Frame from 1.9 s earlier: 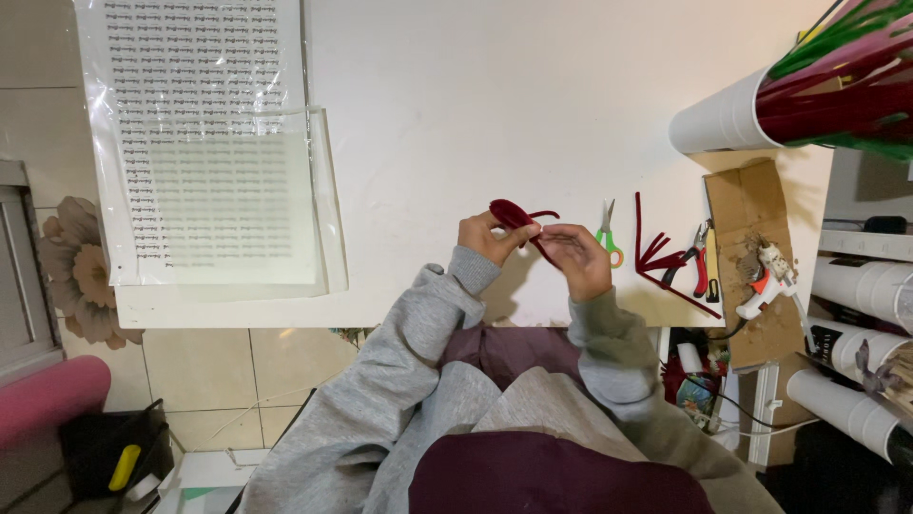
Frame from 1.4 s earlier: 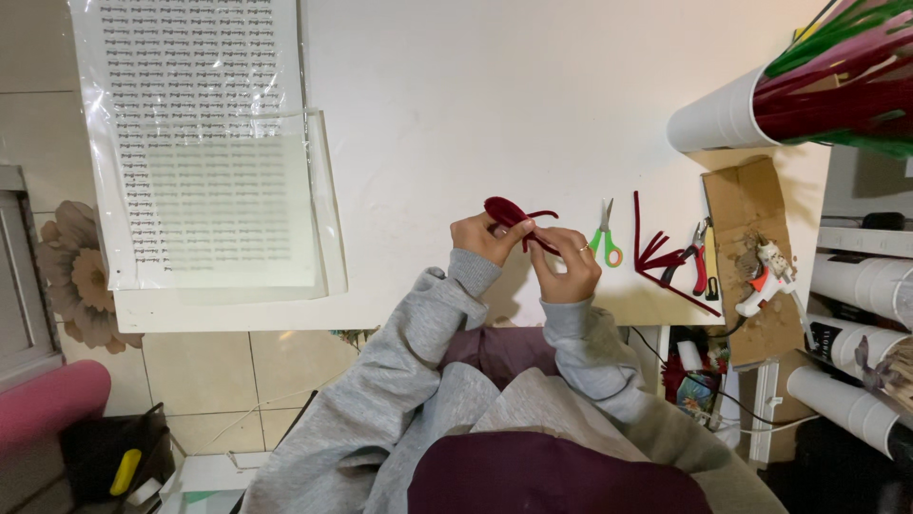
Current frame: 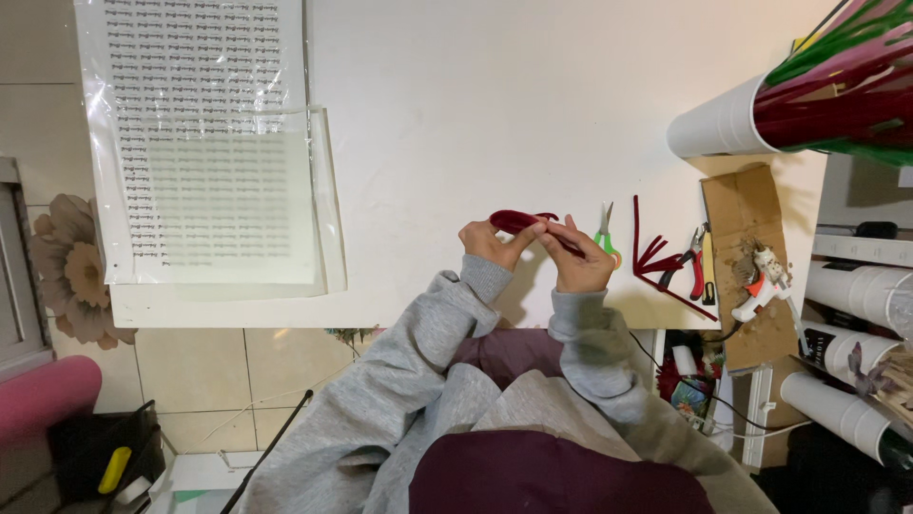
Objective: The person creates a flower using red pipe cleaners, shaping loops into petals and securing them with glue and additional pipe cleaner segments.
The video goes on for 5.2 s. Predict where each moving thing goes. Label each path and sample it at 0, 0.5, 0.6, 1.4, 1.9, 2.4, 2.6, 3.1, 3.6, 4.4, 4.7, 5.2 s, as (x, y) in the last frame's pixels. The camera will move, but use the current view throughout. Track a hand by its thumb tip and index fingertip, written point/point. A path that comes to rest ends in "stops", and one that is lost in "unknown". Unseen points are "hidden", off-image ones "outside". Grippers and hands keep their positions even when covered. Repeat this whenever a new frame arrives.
left hand: (541, 228)/(525, 234) (540, 231)/(524, 230) (536, 240)/(522, 234) (533, 247)/(516, 245) (533, 248)/(519, 251) (531, 250)/(519, 252) (532, 251)/(519, 253) (532, 242)/(517, 246) (534, 237)/(517, 243) (534, 246)/(521, 247) (533, 249)/(522, 252) (529, 240)/(517, 244)
right hand: (536, 234)/(550, 226) (527, 240)/(535, 230) (532, 251)/(536, 236) (524, 268)/(532, 249) (525, 257)/(529, 248) (523, 261)/(525, 253) (523, 260)/(525, 255) (524, 251)/(522, 242) (522, 250)/(518, 251) (519, 260)/(532, 254) (522, 264)/(536, 258) (521, 249)/(526, 240)

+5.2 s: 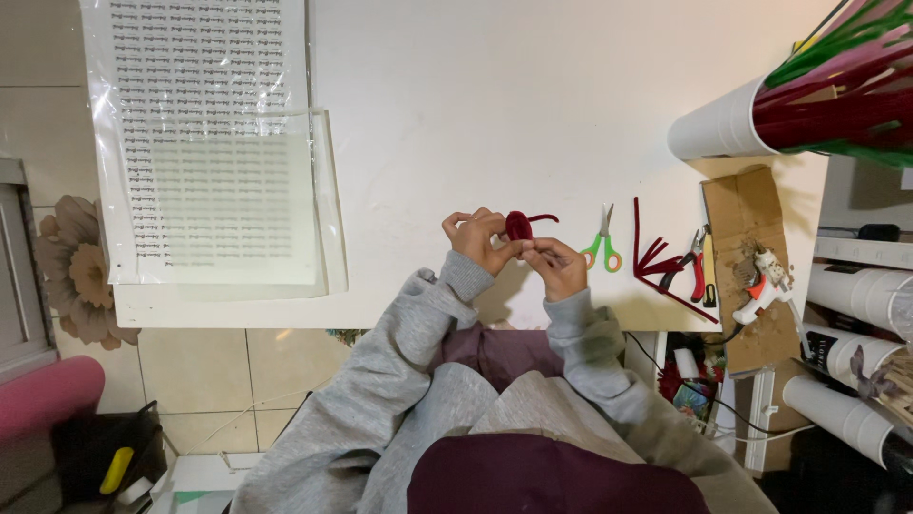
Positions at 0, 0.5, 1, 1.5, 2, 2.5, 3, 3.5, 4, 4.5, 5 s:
red pipe cleaner petal: (518, 227) (511, 222) (509, 221) (528, 246) (524, 241) (520, 247) (520, 253) (518, 254) (513, 242) stops
left hand: (528, 242)/(516, 246) (518, 238)/(505, 241) (515, 243)/(502, 244) (519, 268)/(503, 269) (517, 256)/(503, 273) (517, 264)/(504, 277) (518, 268)/(505, 274) (515, 268)/(500, 277) (510, 259)/(507, 282) stops
right hand: (520, 252)/(526, 243) (515, 244)/(515, 246) (511, 253)/(507, 255) (515, 254)/(518, 237) (511, 242)/(514, 236) (508, 236)/(508, 231) (507, 241)/(507, 231) (514, 241)/(511, 234) (516, 233)/(516, 222) (502, 243)/(504, 222) (503, 243)/(504, 229)

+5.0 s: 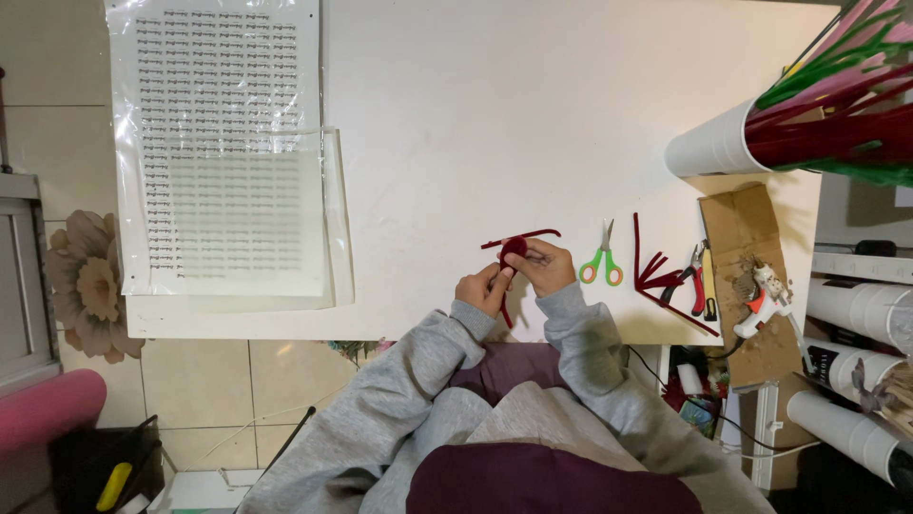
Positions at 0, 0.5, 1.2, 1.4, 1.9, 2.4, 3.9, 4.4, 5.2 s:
red pipe cleaner petal: (514, 251) (522, 260) (520, 262) (517, 260) (524, 268) (520, 271) (519, 276) (526, 270) (519, 274)
left hand: (509, 270)/(507, 289) (517, 274)/(508, 289) (516, 274)/(509, 297) (513, 272)/(505, 297) (511, 277)/(520, 290) (519, 281)/(524, 288) (522, 293)/(529, 310) (529, 290)/(536, 297) (517, 295)/(520, 309)
right hand: (506, 255)/(508, 241) (511, 252)/(513, 245) (515, 249)/(511, 240) (513, 247)/(511, 238) (527, 271)/(523, 258) (527, 265)/(521, 258) (523, 294)/(509, 284) (536, 266)/(525, 255) (530, 256)/(524, 255)

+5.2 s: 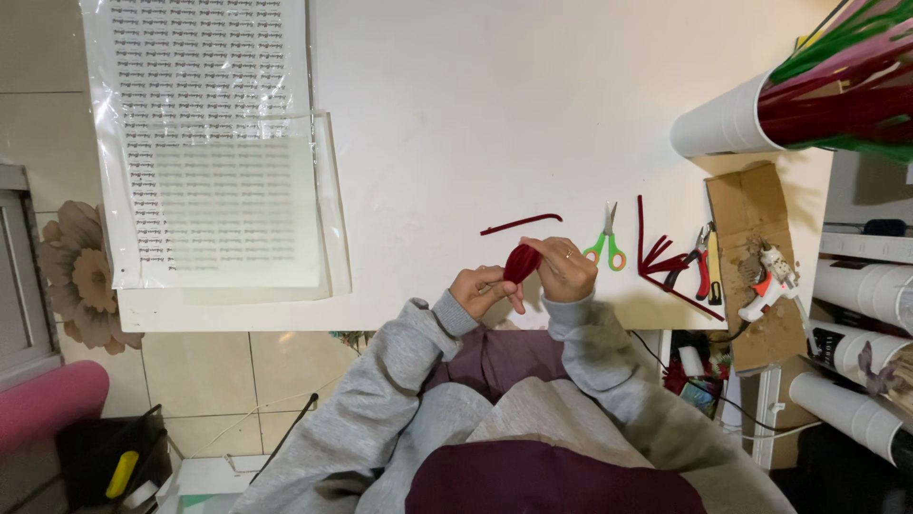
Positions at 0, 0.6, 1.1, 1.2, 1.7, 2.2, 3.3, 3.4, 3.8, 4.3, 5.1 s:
right hand: (531, 243)/(525, 242) (525, 269)/(507, 262) (518, 278)/(509, 271) (516, 273)/(509, 266) (541, 236)/(530, 235) (539, 240)/(536, 237) (522, 286)/(509, 274) (524, 282)/(509, 270) (521, 277)/(507, 265) (522, 273)/(509, 262) (524, 255)/(519, 245)

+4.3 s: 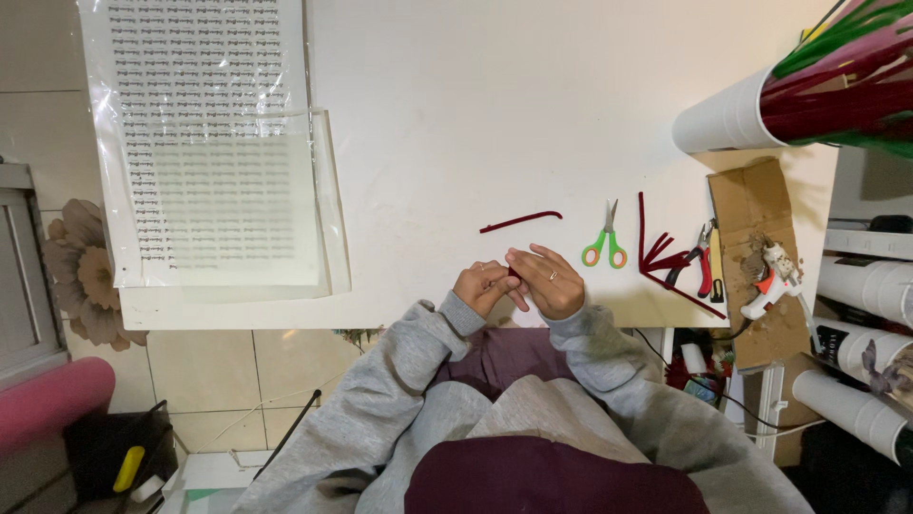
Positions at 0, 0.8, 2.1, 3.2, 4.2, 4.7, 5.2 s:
red pipe cleaner petal: (514, 271) (522, 262) (523, 260) (530, 260) (521, 256) stops
left hand: (526, 279)/(521, 300) (527, 277)/(523, 293) (524, 278)/(528, 293) (529, 281)/(531, 293) (521, 279)/(519, 277) (513, 277)/(515, 269) (509, 263)/(511, 258)
right hand: (520, 271)/(506, 260) (523, 253)/(517, 243) (521, 248)/(513, 235) (529, 242)/(533, 227) (530, 273)/(532, 263) (530, 276)/(531, 270) (525, 273)/(529, 260)

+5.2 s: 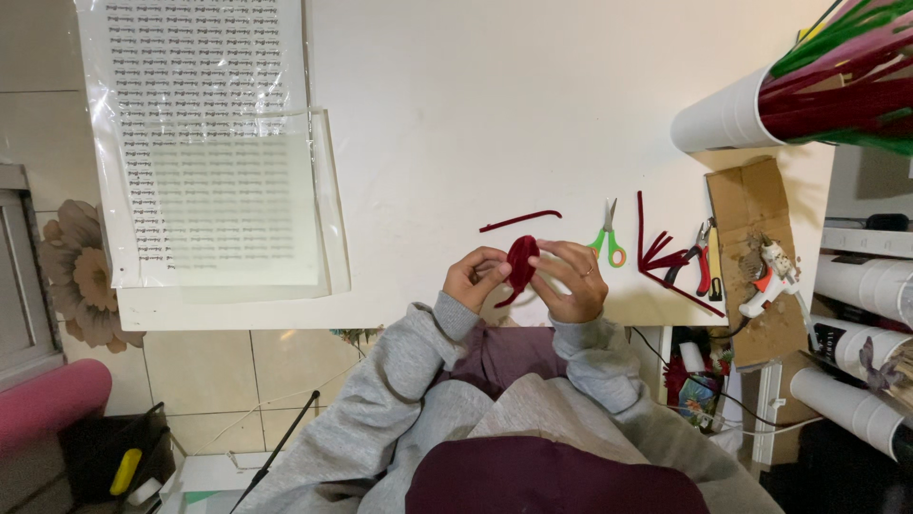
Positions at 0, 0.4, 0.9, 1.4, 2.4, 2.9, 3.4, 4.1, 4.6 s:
red pipe cleaner petal: (522, 263) (513, 265) (510, 267) stops
left hand: (509, 263)/(511, 259) (514, 273)/(515, 248) (503, 261)/(499, 252) (502, 251)/(499, 243) (507, 253)/(499, 241) (509, 251)/(501, 247) (513, 255)/(498, 259) (508, 257)/(504, 246) (504, 257)/(505, 239)
right hand: (526, 273)/(529, 260) (520, 260)/(522, 254) (512, 255)/(516, 257) (514, 253)/(514, 253) (513, 257)/(515, 250) (514, 254)/(516, 238) (519, 252)/(517, 251) (517, 262)/(520, 257) (510, 257)/(516, 250)

